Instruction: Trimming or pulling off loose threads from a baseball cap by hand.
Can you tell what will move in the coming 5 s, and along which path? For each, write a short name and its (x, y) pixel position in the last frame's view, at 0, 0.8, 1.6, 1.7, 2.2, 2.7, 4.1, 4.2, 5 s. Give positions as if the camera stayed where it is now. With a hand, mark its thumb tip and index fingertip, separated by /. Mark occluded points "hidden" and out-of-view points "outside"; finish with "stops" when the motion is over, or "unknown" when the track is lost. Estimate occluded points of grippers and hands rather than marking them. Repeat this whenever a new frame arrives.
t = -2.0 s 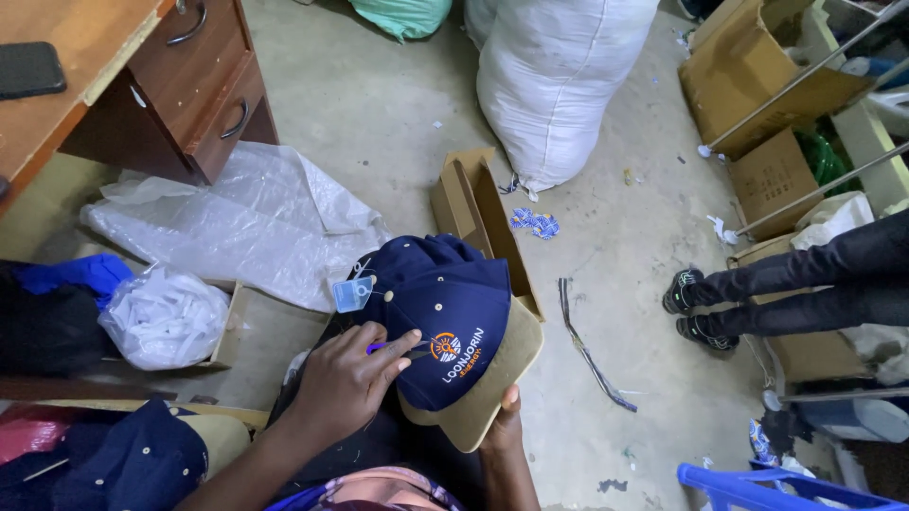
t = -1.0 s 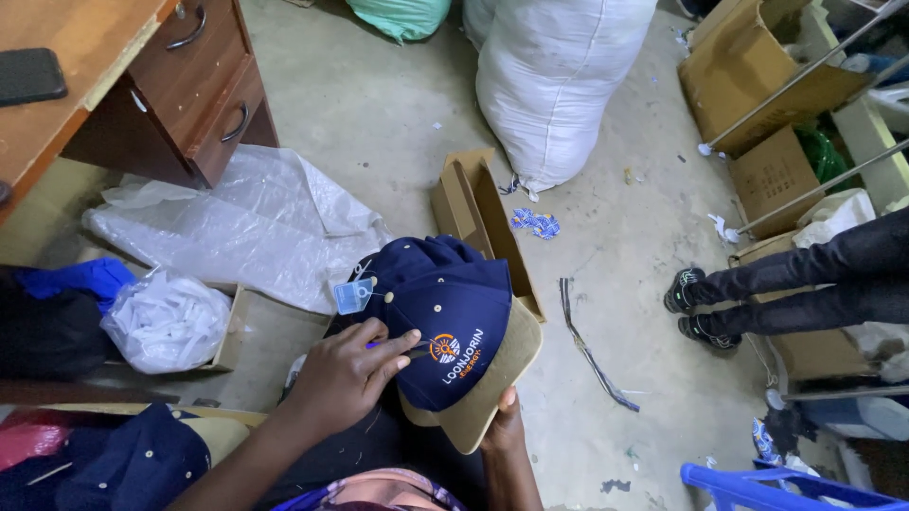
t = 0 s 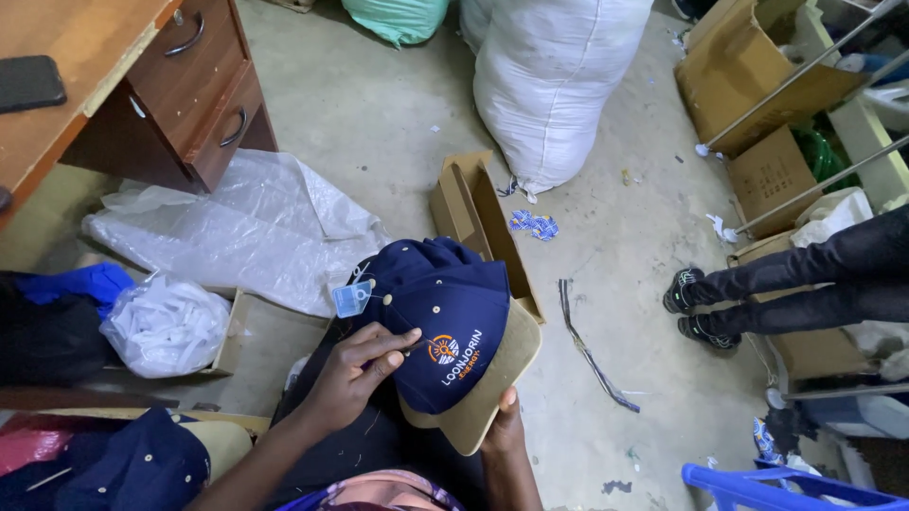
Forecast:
navy baseball cap with tan brim and embroidered logo: (456, 353) (449, 358) (449, 356) (448, 357) (446, 359) (434, 362) (441, 358) (440, 358) (435, 363)
purple thread snips: (393, 353) (401, 352) (399, 368) (410, 373) (396, 373) (390, 379) (416, 387) (416, 386) (392, 370)
left hand: (403, 358)/(419, 337) (414, 351)/(414, 339) (405, 358)/(418, 347) (412, 350)/(418, 343) (403, 370)/(409, 368) (418, 379)/(388, 384) (399, 370)/(416, 347) (401, 364)/(415, 345) (419, 375)/(392, 369)
right hand: (509, 395)/(478, 351) (491, 405)/(469, 354) (492, 401)/(468, 352) (490, 403)/(471, 349) (486, 403)/(467, 342) (467, 411)/(446, 351) (482, 392)/(454, 347) (481, 393)/(455, 346) (468, 404)/(458, 347)

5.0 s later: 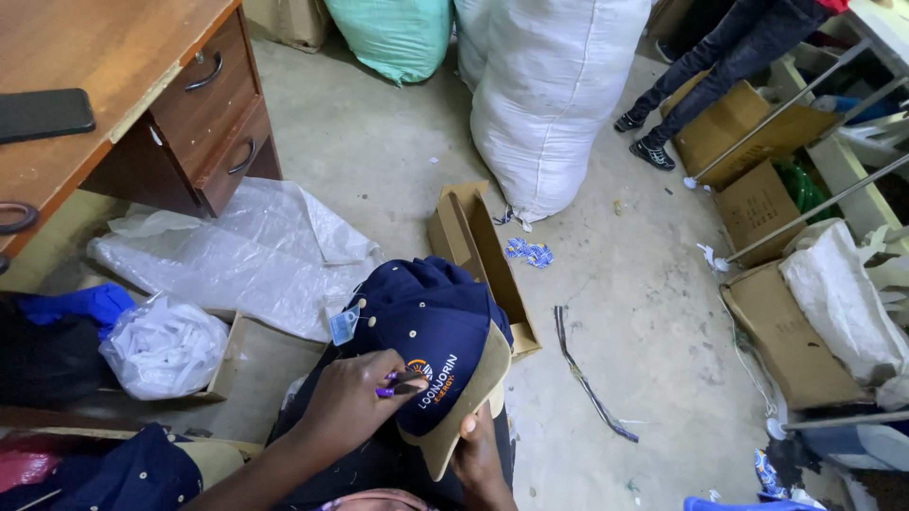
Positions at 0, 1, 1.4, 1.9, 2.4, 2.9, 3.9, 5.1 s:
purple thread snips: (393, 385) (362, 373) (296, 304) (393, 388) (394, 374) (396, 375) (403, 372) (396, 368)
left hand: (419, 389)/(394, 383) (396, 367)/(370, 380) (329, 315)/(282, 276) (396, 402)/(399, 369) (395, 390)/(396, 354) (396, 386)/(400, 353) (401, 384)/(403, 348) (391, 379)/(402, 345)
right hand: (466, 418)/(457, 365) (487, 404)/(468, 362) (495, 409)/(473, 372) (499, 411)/(466, 372) (497, 411)/(471, 373) (489, 417)/(465, 375) stops

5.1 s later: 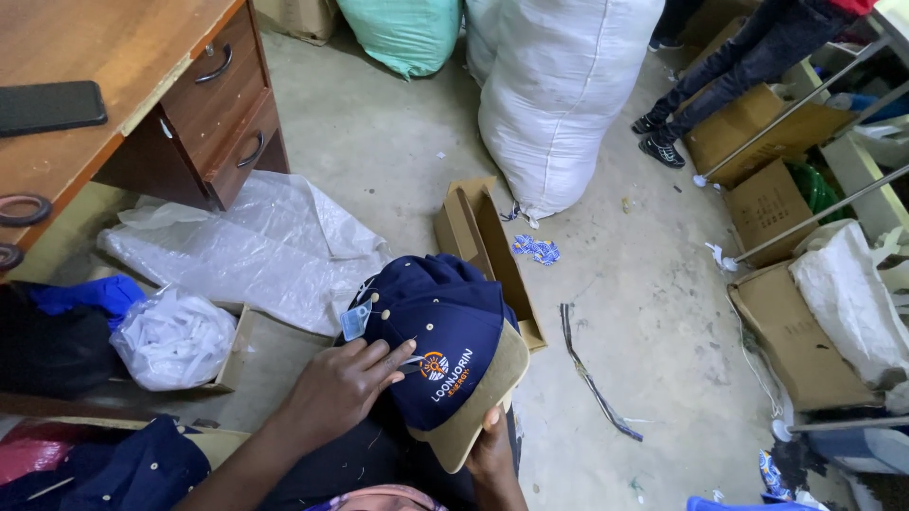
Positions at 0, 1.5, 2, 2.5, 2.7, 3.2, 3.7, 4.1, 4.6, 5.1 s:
left hand: (398, 375)/(410, 342) (400, 370)/(413, 339) (391, 368)/(414, 340) (392, 364)/(413, 341) (384, 361)/(415, 342) (395, 363)/(416, 339) (392, 368)/(411, 342) (396, 367)/(416, 339) (399, 368)/(418, 339) (390, 366)/(407, 338)

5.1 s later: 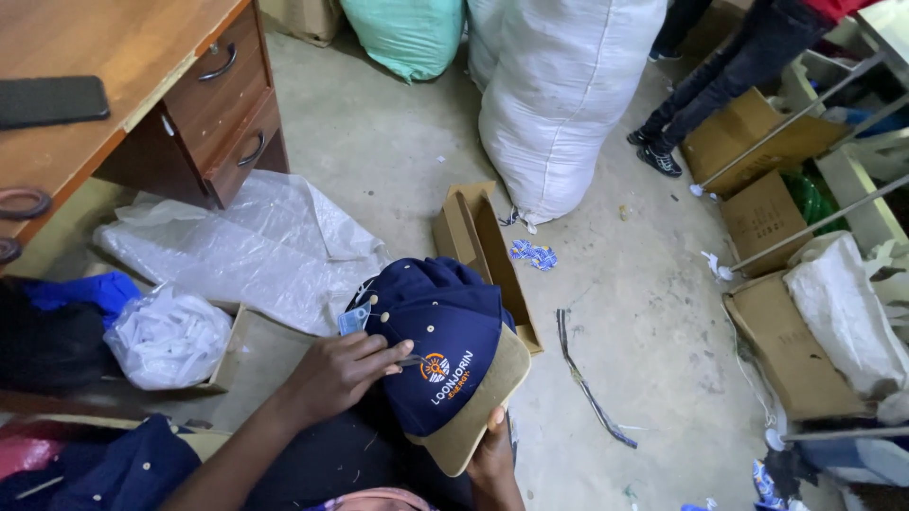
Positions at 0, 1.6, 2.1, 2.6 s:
purple thread snips: (405, 362) hidden hidden (388, 397)

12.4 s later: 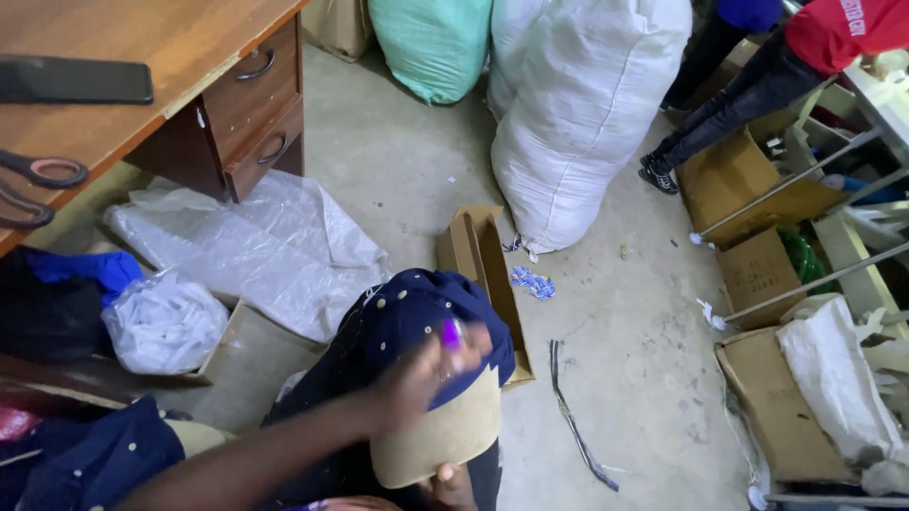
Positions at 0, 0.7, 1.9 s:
navy baseball cap with tan brim and embroidered logo: (433, 390) (217, 401) (26, 450)
purple thread snips: (450, 335) (169, 342) hidden
left hand: (459, 357)/(476, 334) (193, 384)/(201, 366) (30, 324)/(36, 301)
right hand: (448, 467)/(431, 425) (395, 481)/(389, 447) (488, 396)/(484, 409)

